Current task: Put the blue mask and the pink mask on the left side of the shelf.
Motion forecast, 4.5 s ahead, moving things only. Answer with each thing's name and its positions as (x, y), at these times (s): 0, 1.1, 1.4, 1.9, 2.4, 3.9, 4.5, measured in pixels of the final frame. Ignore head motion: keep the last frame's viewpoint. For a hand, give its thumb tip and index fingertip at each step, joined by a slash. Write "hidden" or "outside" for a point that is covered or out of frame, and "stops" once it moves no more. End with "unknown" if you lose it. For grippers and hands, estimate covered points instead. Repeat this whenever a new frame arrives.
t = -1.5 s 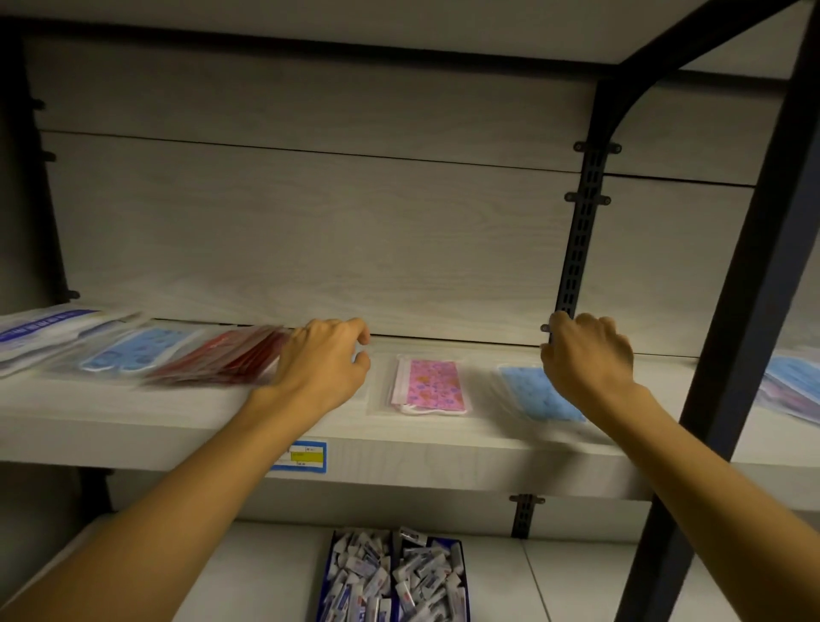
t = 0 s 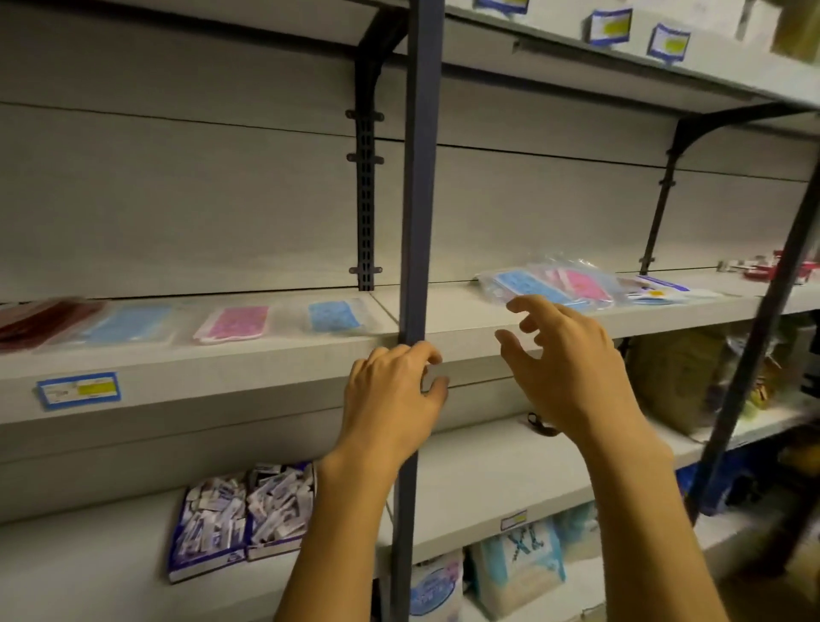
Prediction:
light blue printed mask in clear bag: (528, 285) (528, 285) (528, 285) (528, 285) (529, 291) (526, 279) (553, 243)
pink patterned mask in clear bag: (583, 283) (583, 283) (583, 283) (583, 283) (586, 288) (608, 284) (646, 253)
left hand: (448, 369)/(443, 349) (579, 290)/(573, 284) (579, 284)/(573, 280) (543, 291)/(512, 294) (533, 294)/(531, 297) (529, 286)/(523, 278) (565, 252)/(565, 258)
right hand: (493, 331)/(505, 296) (631, 293)/(630, 281) (644, 287)/(640, 277) (594, 279)/(604, 281) (597, 286)/(610, 287) (617, 275)/(619, 265) (652, 246)/(651, 233)

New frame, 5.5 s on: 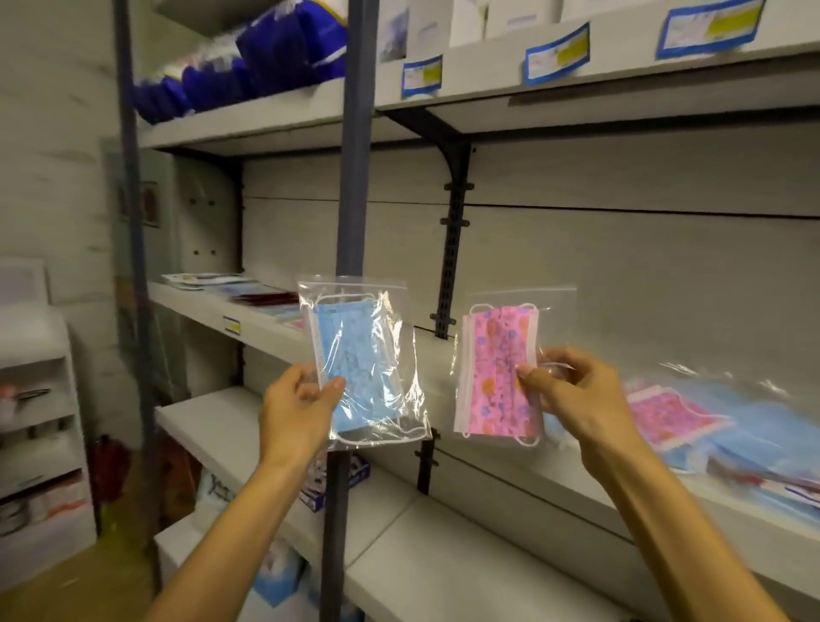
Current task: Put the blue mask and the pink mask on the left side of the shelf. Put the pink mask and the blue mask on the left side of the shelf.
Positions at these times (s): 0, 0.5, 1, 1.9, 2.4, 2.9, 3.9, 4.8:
light blue printed mask in clear bag: (355, 363) (166, 334) (162, 309) (227, 268) (231, 268) (256, 279) (261, 297) (261, 297)
pink patterned mask in clear bag: (501, 372) (298, 331) (269, 302) (319, 308) (312, 319) stops
left hand: (341, 377)/(334, 376) (157, 343)/(150, 344) (156, 316)/(149, 313) (226, 270)/(224, 270) (230, 268)/(232, 270) (259, 277)/(255, 273) (278, 282)/(288, 270) (263, 310)/(279, 298)
right hand: (521, 363)/(528, 359) (307, 321)/(314, 317) (276, 293)/(283, 286) (323, 301)/(347, 287) (322, 308)/(348, 297) (315, 288)/(327, 282) (299, 277)/(310, 269) (271, 326)/(290, 313)

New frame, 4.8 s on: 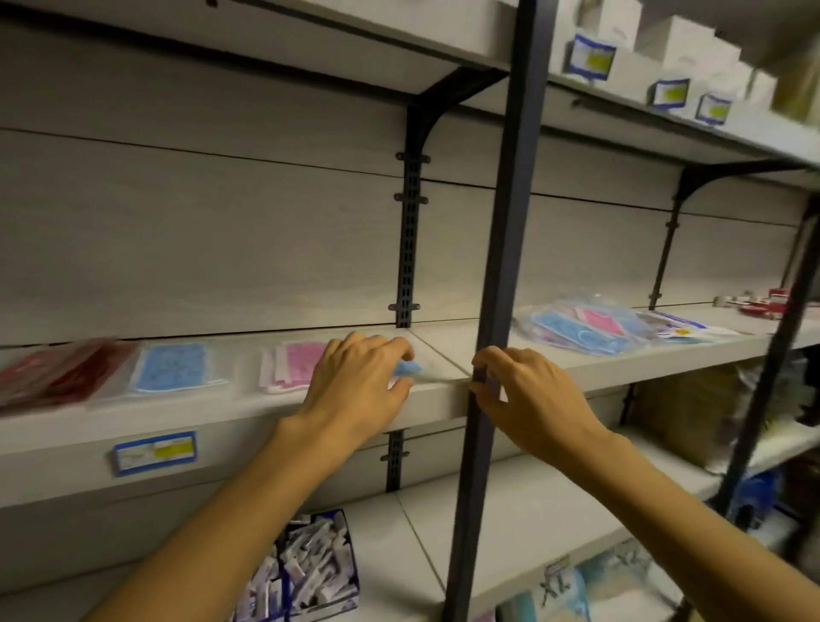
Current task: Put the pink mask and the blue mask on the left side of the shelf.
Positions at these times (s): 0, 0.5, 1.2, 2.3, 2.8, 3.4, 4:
left hand: (418, 366)/(419, 339) (686, 391)/(672, 374) (662, 330)/(653, 325) (609, 322)/(581, 319) (608, 316)/(596, 317) (603, 320)/(579, 322) (615, 315)/(611, 308)
right hand: (468, 380)/(467, 352) (743, 402)/(737, 380) (713, 342)/(708, 333) (643, 314)/(653, 322) (661, 296)/(652, 290) (662, 306)/(670, 298) (661, 304)/(661, 304)

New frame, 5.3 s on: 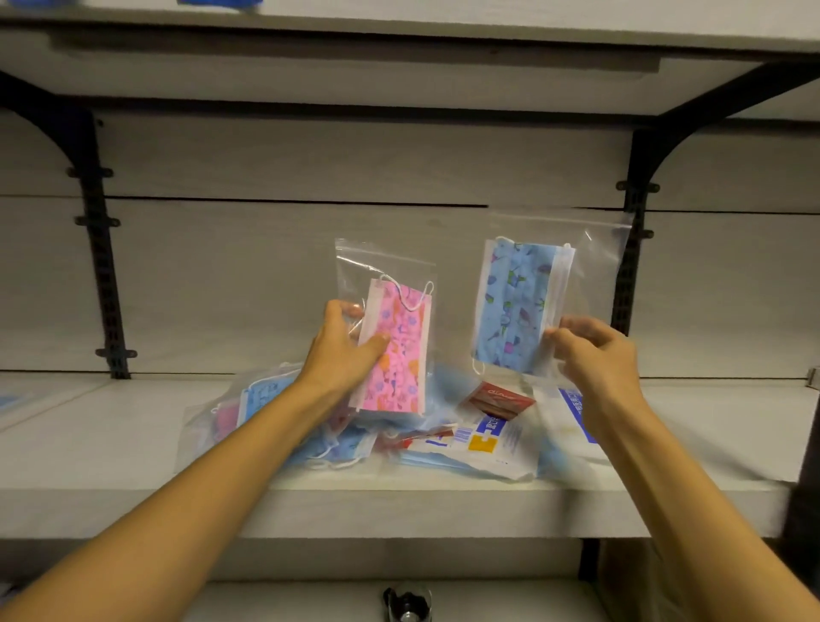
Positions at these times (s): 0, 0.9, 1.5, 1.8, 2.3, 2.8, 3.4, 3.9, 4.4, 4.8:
pink patterned mask in clear bag: (395, 348) (58, 392) outside outside outside outside outside stops
blue mask with colorful cartoons in clear bag: (519, 305) (191, 323) outside outside outside outside outside outside outside outside
left hand: (387, 334)/(362, 316) (7, 380)/outside outside outside outside outside outside outside outside outside
right hand: (547, 334)/(546, 324) (262, 333)/(259, 332) outside outside outside outside outside outside outside outside

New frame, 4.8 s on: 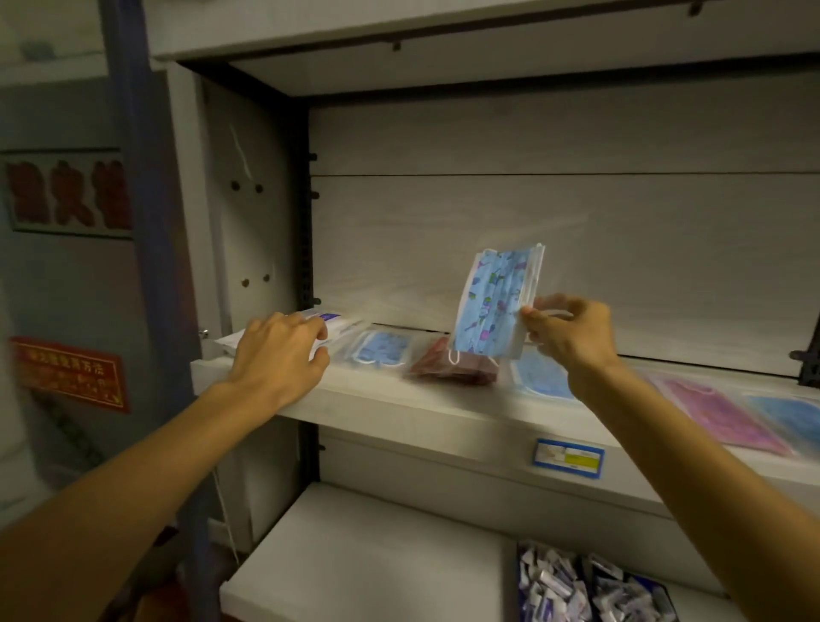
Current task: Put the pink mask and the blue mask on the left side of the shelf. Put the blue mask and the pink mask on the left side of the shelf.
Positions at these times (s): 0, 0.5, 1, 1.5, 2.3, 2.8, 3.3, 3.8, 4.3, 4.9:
blue mask with colorful cartoons in clear bag: (495, 303) (392, 318) (375, 348) stops
left hand: (328, 344)/(326, 328) (307, 313)/(308, 301) (325, 297)/(326, 290) (387, 326)/(389, 316) outside outside outside outside outside outside
right hand: (522, 305)/(529, 306) (411, 313)/(424, 309) (411, 320)/(440, 310) (469, 317)/(484, 299) outside unknown

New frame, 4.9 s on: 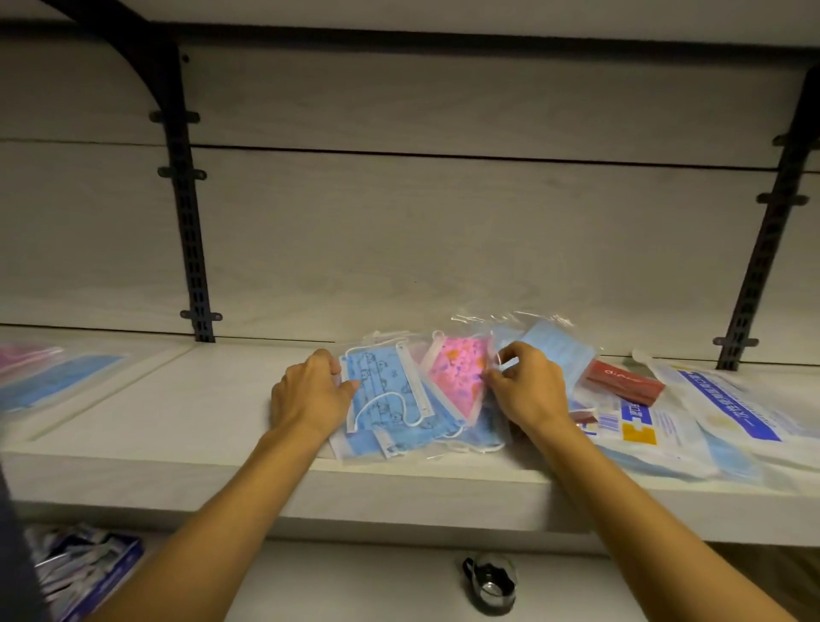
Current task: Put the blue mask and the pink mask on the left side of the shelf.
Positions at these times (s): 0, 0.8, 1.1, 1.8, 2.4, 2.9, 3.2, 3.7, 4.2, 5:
light blue printed mask in clear bag: (384, 385) (377, 378) (384, 383) (336, 333) (26, 389) outside outside outside outside outside
pink patterned mask in clear bag: (459, 372) (481, 373) (486, 364) (508, 295) (217, 335) outside outside outside outside outside
left hand: (357, 375)/(336, 373) (339, 351)/(329, 361) (359, 364)/(327, 358) (305, 324)/(291, 338) outside outside outside outside outside outside
right hand: (487, 364)/(495, 362) (498, 364)/(511, 352) (508, 350)/(515, 343) (534, 291)/(549, 290) (274, 324)/(298, 322) outside outside outside outside outside

